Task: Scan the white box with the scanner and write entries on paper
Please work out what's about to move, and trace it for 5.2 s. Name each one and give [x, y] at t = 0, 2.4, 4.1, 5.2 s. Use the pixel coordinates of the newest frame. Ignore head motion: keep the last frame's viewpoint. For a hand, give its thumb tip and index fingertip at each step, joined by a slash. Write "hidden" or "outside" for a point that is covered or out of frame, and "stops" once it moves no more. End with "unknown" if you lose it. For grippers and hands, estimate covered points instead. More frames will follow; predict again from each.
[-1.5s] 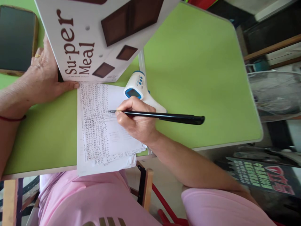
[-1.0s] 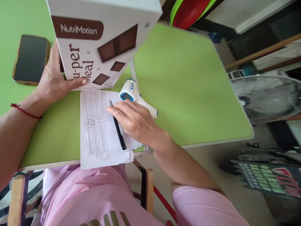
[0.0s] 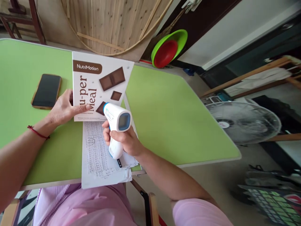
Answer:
white and blue handheld scanner (infrared thermometer): [117, 126] [129, 116] [132, 116] [132, 116]
black pen: [118, 160] [118, 160] [139, 133] [137, 135]
left hand: [93, 106]/[85, 99] [91, 108]/[80, 87] [89, 145]/[79, 134] [97, 155]/[102, 136]
right hand: [107, 133]/[104, 129] [123, 126]/[130, 117] [113, 133]/[114, 132] [111, 132]/[115, 134]

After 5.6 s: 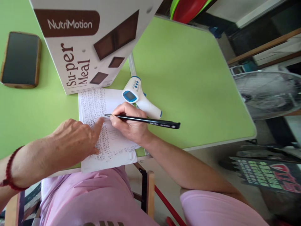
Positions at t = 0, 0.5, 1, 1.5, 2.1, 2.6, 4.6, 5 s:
white NutriMotion Super Meal box: [93, 38] [93, 38] [93, 38] [93, 38] [93, 38] [93, 38] [87, 34] [91, 31]
white and blue handheld scanner (infrared thermometer): [137, 95] [137, 95] [137, 95] [137, 95] [137, 95] [137, 95] [133, 93] [147, 101]
black pen: [143, 120] [144, 120] [145, 120] [146, 120] [149, 118] [150, 117] [112, 131] [112, 131]
left hand: [93, 143]/[98, 122] [94, 146]/[98, 123] [93, 145]/[97, 125] [92, 143]/[95, 126] [92, 144]/[98, 125] [91, 143]/[98, 124] [82, 81]/[73, 67] [83, 76]/[62, 60]
right hand: [110, 117]/[115, 120] [111, 116]/[116, 120] [111, 116]/[117, 120] [112, 116]/[117, 120] [116, 113]/[121, 118] [117, 114]/[121, 118] [131, 105]/[135, 97] [129, 118]/[129, 115]

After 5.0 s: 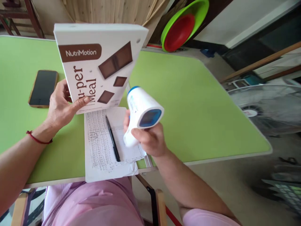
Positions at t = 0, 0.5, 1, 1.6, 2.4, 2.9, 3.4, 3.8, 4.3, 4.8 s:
white NutriMotion Super Meal box: [98, 68] [107, 78] [107, 78] [108, 78] [103, 68] [98, 67] [95, 71] stops
white and blue handheld scanner (infrared thermometer): [140, 116] [125, 125] [123, 125] [124, 125] [135, 120] [145, 105] [132, 109] [134, 111] stops
black pen: [113, 139] [113, 139] [113, 139] [113, 139] [113, 139] [113, 139] [113, 139] [113, 134] [139, 127] [146, 130]
left hand: [91, 98]/[76, 85] [99, 107]/[86, 97] [100, 110]/[91, 97] [101, 115]/[90, 101] [97, 107]/[85, 93] [90, 102]/[74, 77] [84, 95]/[56, 80] [115, 153]/[107, 154] [105, 157]/[110, 136] [106, 159]/[109, 133]
right hand: [128, 129]/[128, 127] [117, 138]/[117, 136] [115, 137]/[117, 138] [114, 136]/[118, 138] [122, 131]/[127, 131] [136, 114]/[138, 114] [130, 118]/[134, 107] [112, 133]/[111, 126] [131, 133]/[133, 119] [118, 130]/[119, 129]

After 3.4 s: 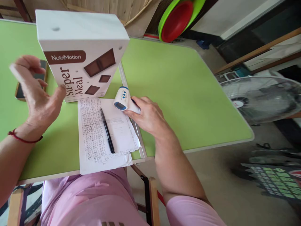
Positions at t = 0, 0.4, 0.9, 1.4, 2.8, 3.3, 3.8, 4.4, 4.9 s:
black pen: [108, 131] [106, 127] [131, 119] [139, 122] [135, 124] [136, 123] [137, 124] [139, 122] [141, 122]
left hand: [72, 87]/[40, 69] [108, 146]/[101, 147] [99, 150]/[103, 130] [100, 152]/[103, 127] [102, 152]/[102, 128] [101, 151]/[101, 130] [100, 150]/[101, 129] [99, 148]/[102, 127] [101, 151]/[102, 127]
right hand: [124, 112]/[128, 100] [105, 126]/[104, 120] [123, 126]/[125, 111] [111, 123]/[112, 123] [108, 122]/[111, 126] [108, 123]/[111, 126] [109, 122]/[112, 126] [113, 121]/[115, 124] [113, 121]/[115, 125]

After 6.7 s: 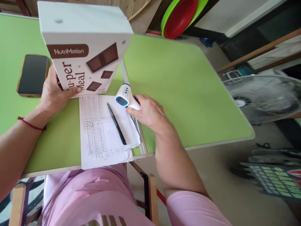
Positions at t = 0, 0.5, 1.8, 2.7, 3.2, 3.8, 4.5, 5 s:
white NutriMotion Super Meal box: [86, 51] [101, 59] [102, 61] [82, 44] [87, 51] [87, 56] stops
white and blue handheld scanner (infrared thermometer): [127, 98] [120, 114] [118, 113] [141, 99] [127, 98] [131, 100] stops
black pen: [117, 124] [117, 124] [117, 124] [117, 124] [117, 124] [116, 124] [153, 121] [139, 124]
left hand: [82, 88]/[68, 70] [91, 93]/[82, 86] [93, 102]/[85, 87] [84, 92]/[60, 66] [80, 91]/[65, 67] [78, 91]/[54, 70] [100, 145]/[101, 131] [100, 146]/[101, 129]
right hand: [128, 109]/[131, 104] [112, 130]/[113, 128] [108, 127]/[113, 126] [127, 112]/[129, 110] [126, 107]/[129, 98] [110, 117]/[114, 113] [124, 114]/[113, 115] [109, 122]/[113, 124]

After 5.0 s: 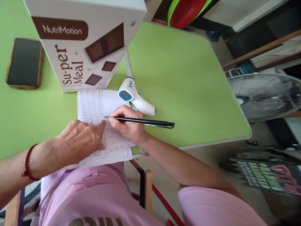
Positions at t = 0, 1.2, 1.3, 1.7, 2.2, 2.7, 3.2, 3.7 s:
right hand: [108, 119]/[112, 121] [109, 118]/[113, 121] [109, 118]/[113, 121] [110, 117]/[114, 121] stops

